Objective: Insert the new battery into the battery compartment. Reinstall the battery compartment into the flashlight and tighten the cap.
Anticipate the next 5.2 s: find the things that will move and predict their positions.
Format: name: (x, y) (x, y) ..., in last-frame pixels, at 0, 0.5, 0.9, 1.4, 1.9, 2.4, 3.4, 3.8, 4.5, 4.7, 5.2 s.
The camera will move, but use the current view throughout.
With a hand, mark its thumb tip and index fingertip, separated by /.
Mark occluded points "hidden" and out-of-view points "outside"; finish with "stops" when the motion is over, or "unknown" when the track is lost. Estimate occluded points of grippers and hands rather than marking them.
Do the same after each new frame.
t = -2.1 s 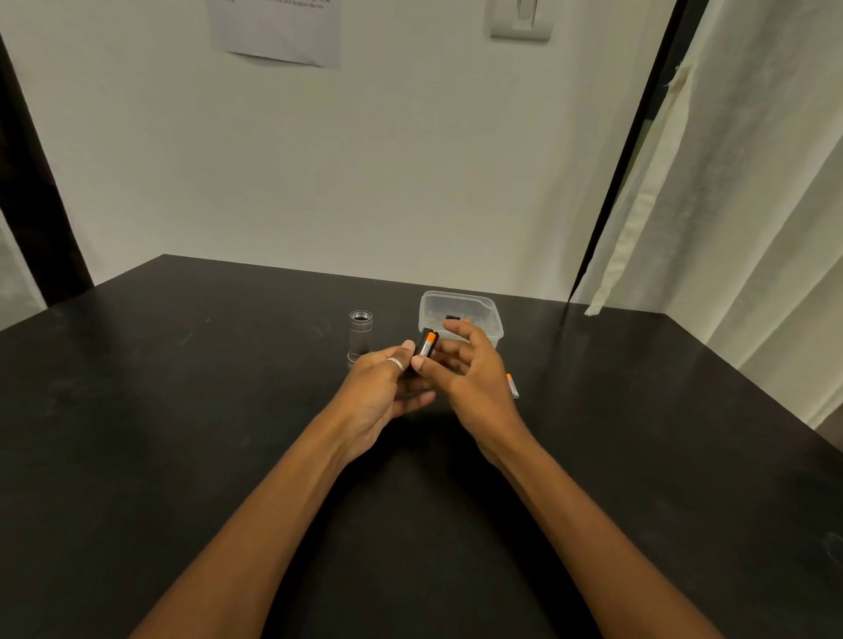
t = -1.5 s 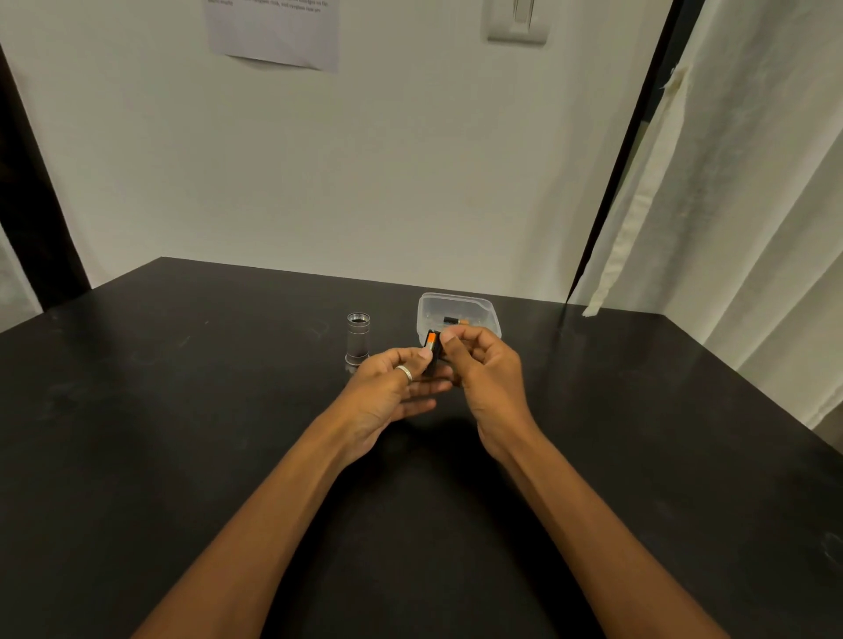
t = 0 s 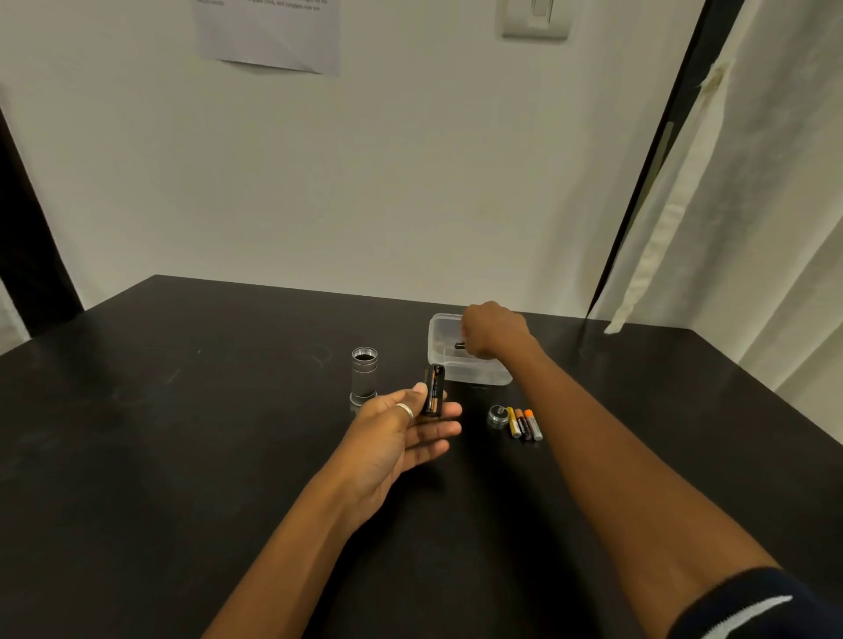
gray metal flashlight: (364, 378) (364, 378) (364, 378) (364, 378) (364, 378) (364, 378) (365, 376) (365, 375) (428, 394) stops
black cylindrical battery holder: (435, 390) (433, 391) (436, 392) (430, 397) (441, 396) (453, 403) (491, 373) (495, 369) (482, 374) (471, 378) (458, 378)
black and copper battery: (461, 347) (464, 371) (449, 391) (436, 404) (444, 397) (458, 400) hidden hidden hidden hidden hidden
silver battery with orange tip: hidden hidden hidden hidden hidden hidden hidden hidden hidden (479, 370) (452, 379)
left hand: (422, 387)/(446, 397) (423, 389)/(447, 399) (427, 389)/(451, 402) (423, 391)/(450, 404) (431, 391)/(452, 414) (443, 396)/(466, 414) (417, 386)/(373, 349) (398, 395)/(351, 370) (427, 410)/(429, 377) (423, 410)/(426, 376) (425, 409)/(430, 386)
right hand: (472, 339)/(473, 328) (466, 379)/(452, 356) (454, 396)/(456, 386) (437, 415)/(430, 392) (440, 411)/(465, 373) (443, 423)/(452, 391) (507, 366)/(495, 359) (507, 369)/(495, 360) (499, 371)/(492, 362) (487, 373)/(488, 361) (456, 391)/(474, 350)

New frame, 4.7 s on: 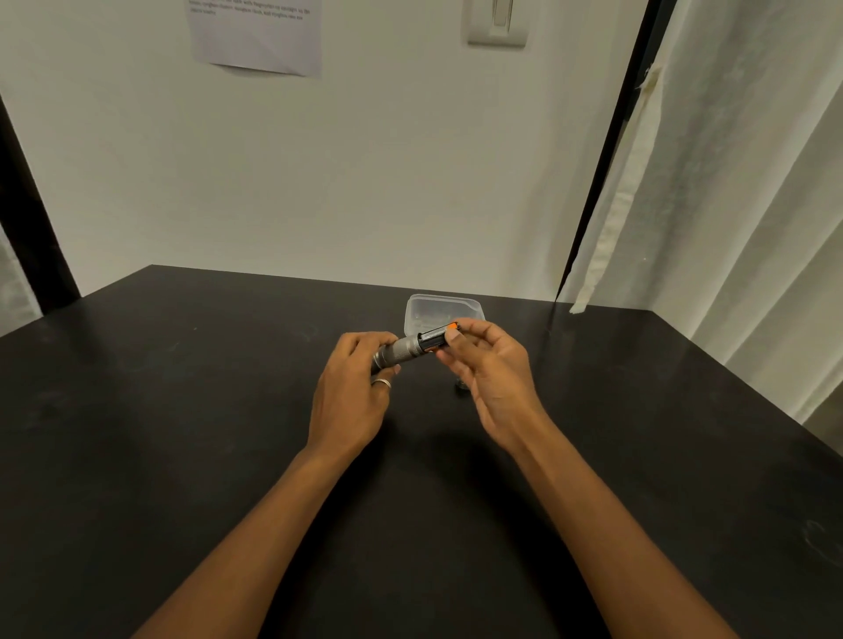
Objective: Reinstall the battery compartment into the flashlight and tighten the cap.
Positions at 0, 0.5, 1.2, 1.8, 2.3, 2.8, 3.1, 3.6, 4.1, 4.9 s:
gray metal flashlight: (394, 353) (393, 353) (396, 355) (397, 356) (401, 359) (401, 360) (402, 363) stops
silver flashlight tail cap: (461, 387) (461, 387) (461, 387) (462, 346) (463, 346) (451, 353) (439, 350) (434, 363) stops
silver battery with orange tip: (443, 332) (418, 338) hidden hidden hidden hidden hidden hidden hidden hidden
left hand: (395, 369)/(397, 339) (397, 369)/(400, 346) (395, 371)/(401, 350) (394, 374)/(399, 350) (400, 378)/(402, 353) (400, 378)/(401, 353) (399, 380)/(403, 356) (390, 379)/(402, 355) stops
right hand: (449, 333)/(451, 324) (421, 347)/(437, 313) (475, 349)/(473, 336) (461, 346)/(466, 339) (467, 344)/(461, 327) (450, 352)/(457, 330) (437, 360)/(441, 338) (433, 374)/(432, 346) (432, 367)/(434, 350) (438, 354)/(436, 363)

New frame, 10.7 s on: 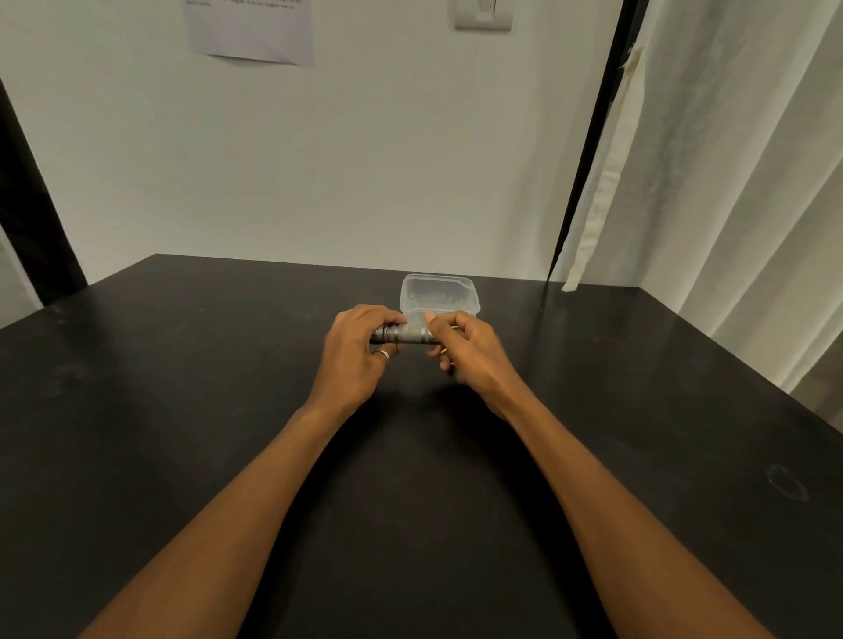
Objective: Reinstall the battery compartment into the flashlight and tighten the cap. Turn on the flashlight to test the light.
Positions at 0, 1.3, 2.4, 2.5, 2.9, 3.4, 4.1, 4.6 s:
gray metal flashlight: (404, 332) (378, 335) stops
silver flashlight tail cap: (439, 332) (379, 366) stops
left hand: (393, 349)/(403, 321) (377, 326)/(388, 325) (380, 324)/(390, 322) (378, 325)/(387, 317) (381, 329)/(393, 325) (383, 329)/(392, 320) (380, 325)/(375, 307) (382, 327)/(383, 310)
right hand: (430, 313)/(428, 333) (383, 370)/(372, 339) (385, 368)/(378, 333) (385, 370)/(378, 333) (382, 372)/(378, 342) (383, 373)/(378, 349) (384, 369)/(374, 332) (382, 371)/(378, 346)

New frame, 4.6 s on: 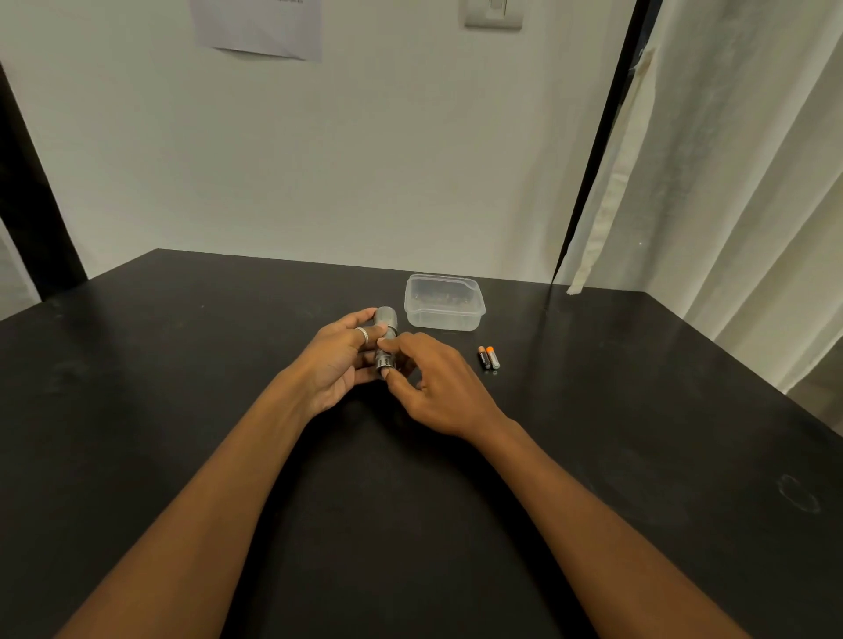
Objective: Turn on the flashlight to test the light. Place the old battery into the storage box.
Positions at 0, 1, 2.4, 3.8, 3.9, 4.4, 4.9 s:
gray metal flashlight: (386, 337) (382, 331) (383, 332) (395, 310) (378, 302) (327, 265) (326, 275)
silver flashlight tail cap: (385, 364) (384, 354) (387, 355) (398, 282) (377, 274) (326, 242) (325, 246)
left hand: (387, 327)/(388, 310) (381, 320)/(390, 329) (384, 322)/(389, 331) (391, 347)/(383, 328) (377, 338)/(370, 321) (324, 295)/(322, 285) (323, 306)/(309, 288)
right hand: (387, 372)/(383, 347) (387, 361)/(384, 326) (388, 364)/(384, 330) (387, 329)/(386, 323) (373, 320)/(371, 315) (323, 281)/(325, 279) (324, 293)/(343, 274)

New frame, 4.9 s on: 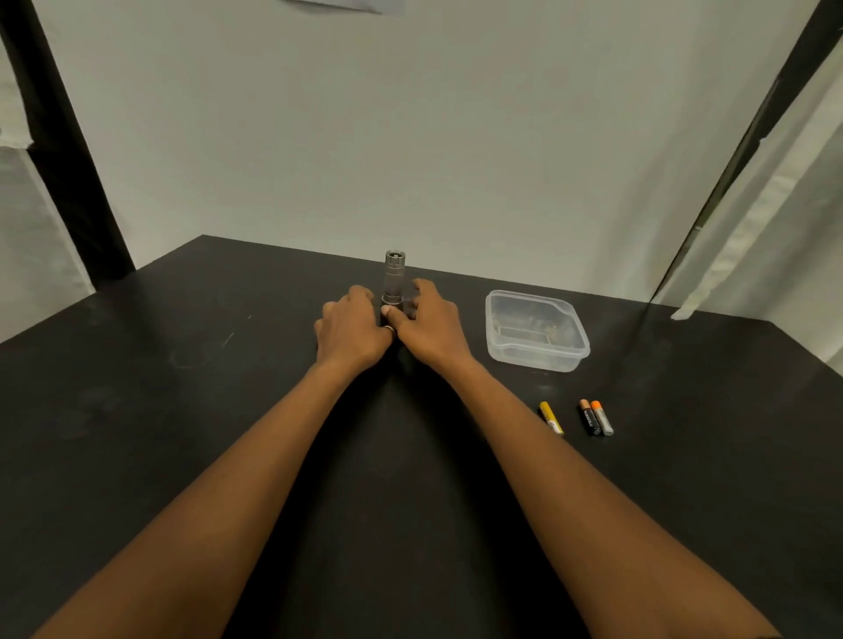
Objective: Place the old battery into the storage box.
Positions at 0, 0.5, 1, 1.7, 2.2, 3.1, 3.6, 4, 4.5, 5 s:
yellow and silver battery: (551, 418) (551, 418) (546, 387) (510, 351) (507, 343) stops
black and copper battery: (589, 416) (589, 416) (589, 416) (589, 416) (589, 416) (588, 367) (547, 363) (519, 360) (514, 350) (514, 350)
silver battery with orange tip: (602, 418) (602, 418) (602, 418) (602, 418) (602, 418) (602, 418) (602, 418) (602, 418) (602, 418) (605, 391)
clear plastic storage box: (535, 331) (535, 331) (537, 330) (527, 357) stops
left hand: (386, 325)/(370, 301) (502, 354)/(493, 319) (513, 364)/(501, 348) (505, 379)/(496, 363) (507, 377)/(494, 362) (502, 375)/(490, 360) (503, 374)/(490, 356) (503, 372)/(491, 356) (502, 371)/(490, 357) (505, 370)/(495, 352)
right hand: (388, 310)/(410, 286) (547, 383)/(544, 383) (560, 393)/(541, 381) (518, 341)/(510, 345) (611, 364)/(605, 364) (584, 355)/(573, 318) (518, 351)/(500, 335) (526, 353)/(510, 356) (588, 329)/(583, 338) (609, 391)/(616, 396)

